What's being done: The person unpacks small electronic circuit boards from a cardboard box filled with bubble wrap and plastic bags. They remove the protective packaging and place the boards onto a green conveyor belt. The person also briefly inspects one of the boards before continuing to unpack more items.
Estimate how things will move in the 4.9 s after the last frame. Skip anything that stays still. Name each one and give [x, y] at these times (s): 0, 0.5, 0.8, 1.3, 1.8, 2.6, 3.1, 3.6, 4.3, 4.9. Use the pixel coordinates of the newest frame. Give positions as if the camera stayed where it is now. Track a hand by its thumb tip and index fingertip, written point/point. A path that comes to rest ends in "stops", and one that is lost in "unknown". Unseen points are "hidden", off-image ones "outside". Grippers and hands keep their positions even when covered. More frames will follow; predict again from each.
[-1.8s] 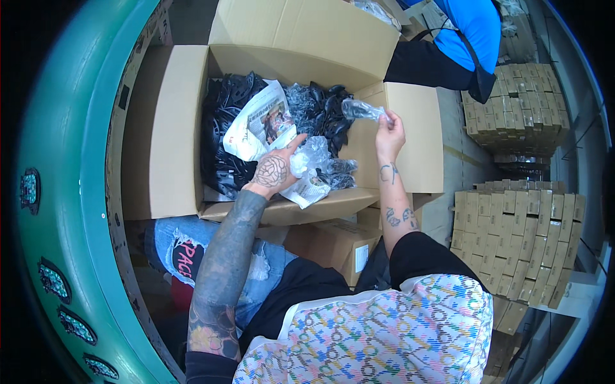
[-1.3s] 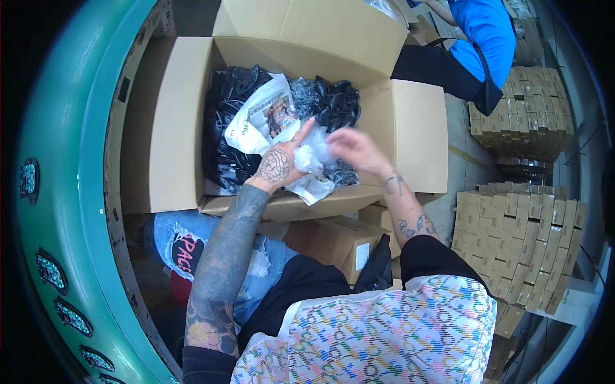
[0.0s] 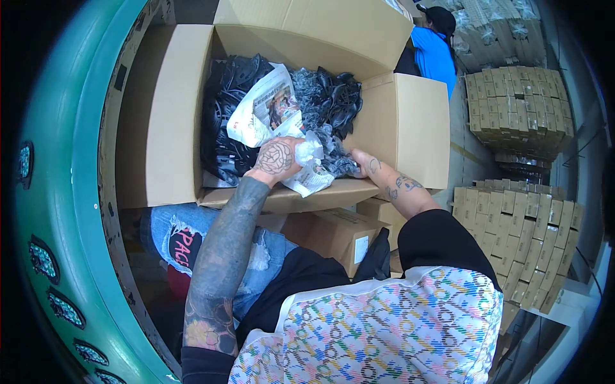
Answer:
crumpled wad of clear plastic bags: [307, 151] [306, 152] [307, 152] [310, 153] [311, 151] [296, 144] [298, 145] [307, 153] [296, 139] [297, 151]
bunch of clear plastic sleeves: [336, 157] [333, 151] [357, 135] [377, 107] [378, 104] hidden hidden hidden hidden hidden
clear plastic sleeve with black part: hidden hidden hidden hidden hidden [349, 149] [363, 148] [374, 134] [318, 132] [361, 115]
left hand: [309, 161]/[303, 147] [308, 161]/[302, 148] [306, 165]/[301, 151] [306, 168]/[305, 146] [308, 163]/[312, 128] [303, 151]/[293, 145] [303, 154]/[294, 147] [306, 160]/[308, 132] [307, 147]/[305, 140] [299, 159]/[293, 151]
right hand: [342, 151]/[333, 158] [349, 140]/[351, 145] [377, 120]/[377, 124] [403, 92]/[402, 96] [410, 91]/[410, 95] [343, 144]/[347, 145] [368, 142]/[368, 139] [388, 127]/[384, 115] [324, 142]/[315, 129] [377, 113]/[384, 109]

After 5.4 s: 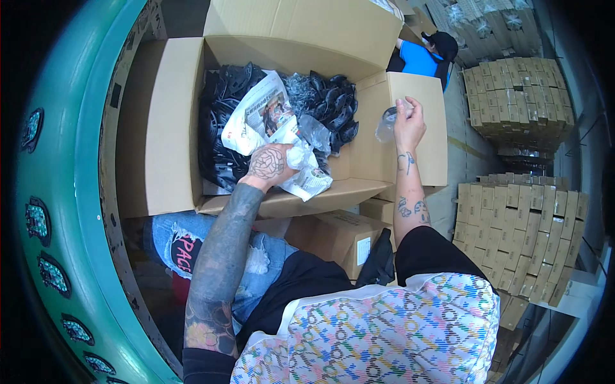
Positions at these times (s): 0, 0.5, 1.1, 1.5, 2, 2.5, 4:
clear plastic sleeve with black part: [388, 123] [331, 140] [305, 148] hidden hidden hidden hidden
clear plastic sleeve with black part: hidden hidden hidden hidden [336, 151] [352, 136] hidden
left hand: [302, 168]/[292, 155] [299, 168]/[289, 158] [301, 160]/[290, 138] [291, 165]/[287, 149] [290, 164]/[286, 149] [292, 165]/[288, 150] [290, 165]/[283, 155]
right hand: [402, 103]/[407, 100] [333, 136]/[332, 126] [306, 138]/[295, 138] [333, 156]/[333, 160] [340, 146]/[339, 148] [372, 139]/[372, 139] [308, 94]/[313, 75]

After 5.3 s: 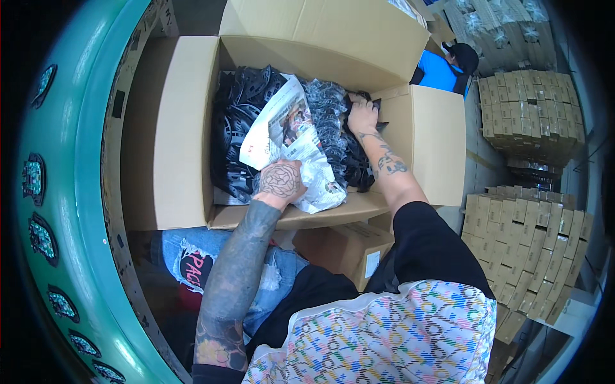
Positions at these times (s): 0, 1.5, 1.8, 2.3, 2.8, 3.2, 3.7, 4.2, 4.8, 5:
crumpled wad of clear plastic bags: [310, 175] [311, 174] [312, 174] [312, 173] [315, 170] [319, 170] [314, 171] [317, 171] [321, 169] [322, 167]
bunch of clear plastic sleeves: [327, 98] [322, 94] [337, 94] [377, 110] [394, 107] [423, 104] hidden hidden hidden hidden
small clear plastic bag: hidden hidden hidden hidden [392, 121] [380, 125] [368, 119] [373, 109] [398, 123] [348, 133]
left hand: [302, 186]/[296, 170] [303, 188]/[298, 172] [303, 187]/[298, 172] [302, 187]/[298, 167] [310, 184]/[304, 164] [315, 179]/[313, 161] [312, 177]/[309, 161] [308, 181]/[307, 164] [318, 177]/[316, 157] [325, 172]/[323, 127]
right hand: [357, 113]/[358, 106] [343, 87]/[345, 94] [361, 84]/[362, 90] [390, 98]/[395, 102] [415, 94]/[415, 98] [434, 101]/[431, 106] [366, 117]/[374, 117] [370, 119]/[368, 121] [412, 112]/[415, 121] [356, 133]/[363, 131]

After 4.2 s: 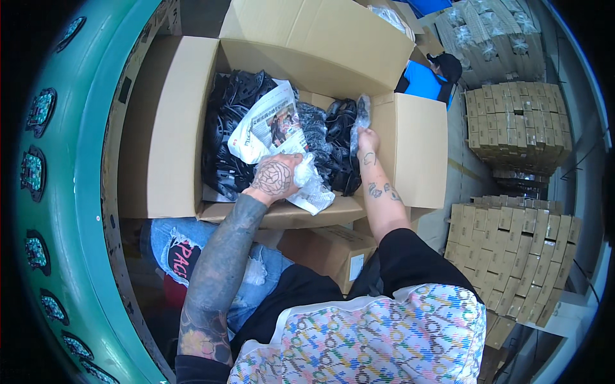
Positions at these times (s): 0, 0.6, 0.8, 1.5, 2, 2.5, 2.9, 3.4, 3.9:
small clear plastic bag: [361, 117] [385, 130] [336, 138] hidden hidden hidden hidden hidden hidden
bunch of clear plastic sleeves: [312, 122] [312, 122] [312, 122] [312, 122] [311, 122] [311, 114] [320, 113] [363, 127] [381, 129]
left hand: [296, 181]/[296, 165] [306, 177]/[304, 158] [313, 173]/[313, 129] [295, 186]/[295, 168] [295, 189]/[295, 168] [298, 189]/[298, 168] [299, 187]/[297, 169] [303, 181]/[300, 163] [308, 175]/[311, 152]
right hand: [358, 126]/[356, 129] [399, 120]/[401, 129] [344, 137]/[350, 135] [343, 108]/[343, 108] [328, 108]/[331, 117] [328, 103]/[329, 110] [345, 97]/[347, 100] [391, 103]/[390, 106] [409, 114]/[407, 116]

